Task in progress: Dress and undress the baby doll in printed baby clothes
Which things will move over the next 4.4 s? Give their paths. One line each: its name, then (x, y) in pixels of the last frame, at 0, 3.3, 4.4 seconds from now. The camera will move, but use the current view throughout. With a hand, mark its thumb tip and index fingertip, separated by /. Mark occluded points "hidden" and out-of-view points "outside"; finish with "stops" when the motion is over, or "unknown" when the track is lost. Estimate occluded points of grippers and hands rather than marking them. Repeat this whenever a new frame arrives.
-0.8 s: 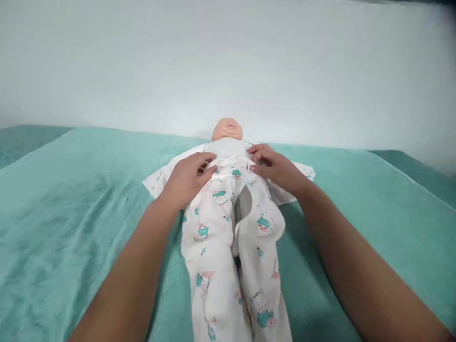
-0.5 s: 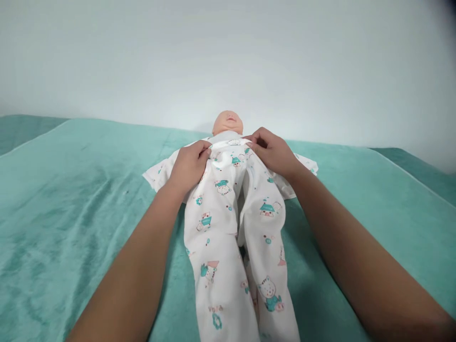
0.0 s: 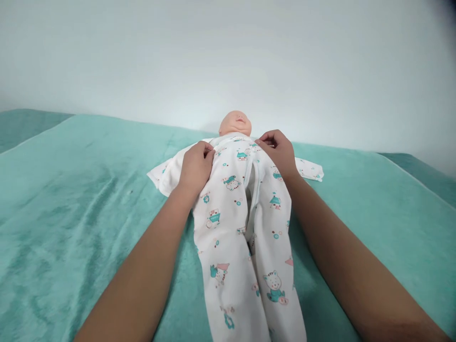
left hand: (212, 152)/(215, 154) (223, 166)/(228, 167) (217, 150)/(218, 152)
right hand: (257, 144)/(262, 145) (269, 158)/(269, 157) (233, 134)/(239, 134)

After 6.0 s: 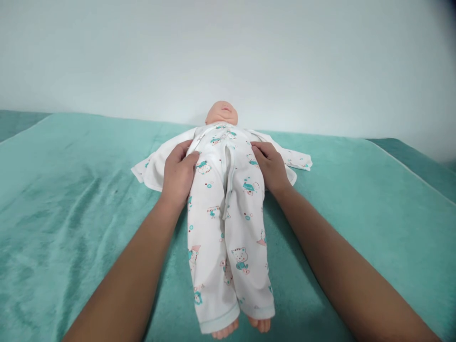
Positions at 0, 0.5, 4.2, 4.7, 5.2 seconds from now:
white printed baby pants: (227, 219) (226, 218) (229, 222) (229, 223) (233, 248)
white printed baby shirt: (194, 137) (194, 137) (194, 137) (264, 157) (223, 140)
right hand: (253, 148)/(246, 149) (253, 148)/(245, 149) (263, 221)/(259, 231) (282, 173)/(288, 168) (283, 167)/(286, 169)

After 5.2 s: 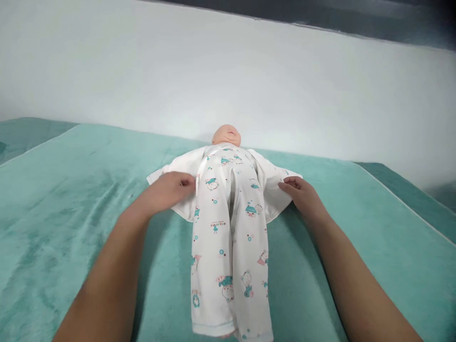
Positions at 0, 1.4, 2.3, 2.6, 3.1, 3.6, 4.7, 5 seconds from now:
white printed baby shirt: (228, 157) (227, 181) stops
left hand: (193, 188)/(194, 194) (213, 170)/(221, 177) (220, 146)/(224, 150) (227, 141)/(230, 142) (227, 143)/(231, 141) (233, 139)/(230, 145) (227, 147)/(228, 136) (226, 149)/(230, 140)
right hand: (278, 183)/(282, 185) (238, 147)/(239, 154) (235, 145)/(235, 151) (236, 144)/(235, 149) (235, 144)/(234, 149) (231, 149)/(230, 152) (231, 151)/(233, 147) (232, 151)/(234, 149)

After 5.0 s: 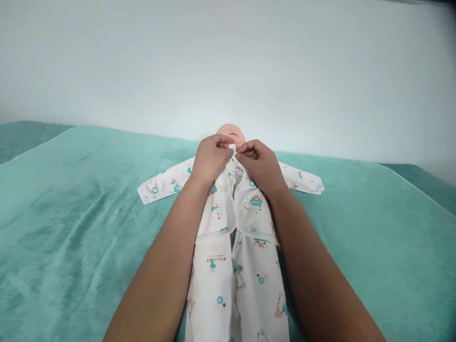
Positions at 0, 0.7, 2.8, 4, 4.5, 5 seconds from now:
white printed baby shirt: (234, 193) (233, 193) hidden (226, 208) (226, 208) (226, 200)
left hand: (230, 154)/(235, 143) (230, 150)/(234, 154) unknown

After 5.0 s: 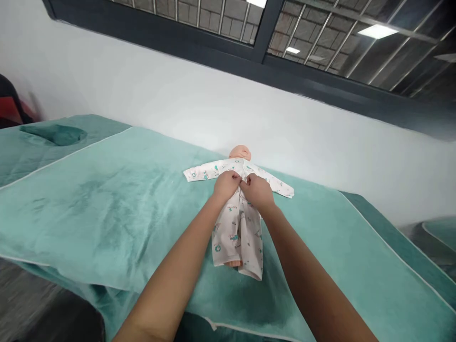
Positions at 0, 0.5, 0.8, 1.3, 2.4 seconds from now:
left hand: (240, 179)/(242, 183) (248, 175)/(248, 177) (247, 175)/(246, 179) (248, 175)/(247, 178) (213, 172)/(215, 168)
right hand: (243, 181)/(246, 185) (252, 176)/(253, 180) (252, 176)/(251, 179) (245, 180)/(248, 179) (273, 183)/(276, 179)

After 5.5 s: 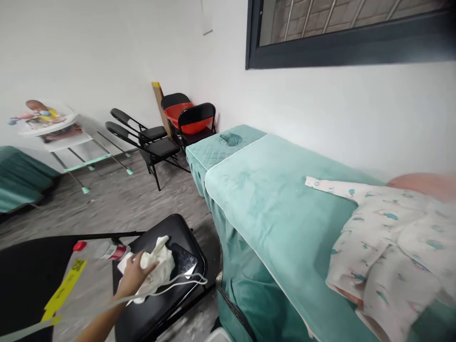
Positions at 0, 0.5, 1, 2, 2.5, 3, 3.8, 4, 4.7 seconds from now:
white printed baby shirt: (406, 219) (406, 219) (406, 219) (406, 219) (384, 213) (388, 219) (394, 218) (398, 216) (400, 216)
cream printed baby garment: hidden hidden (312, 301) outside outside stops

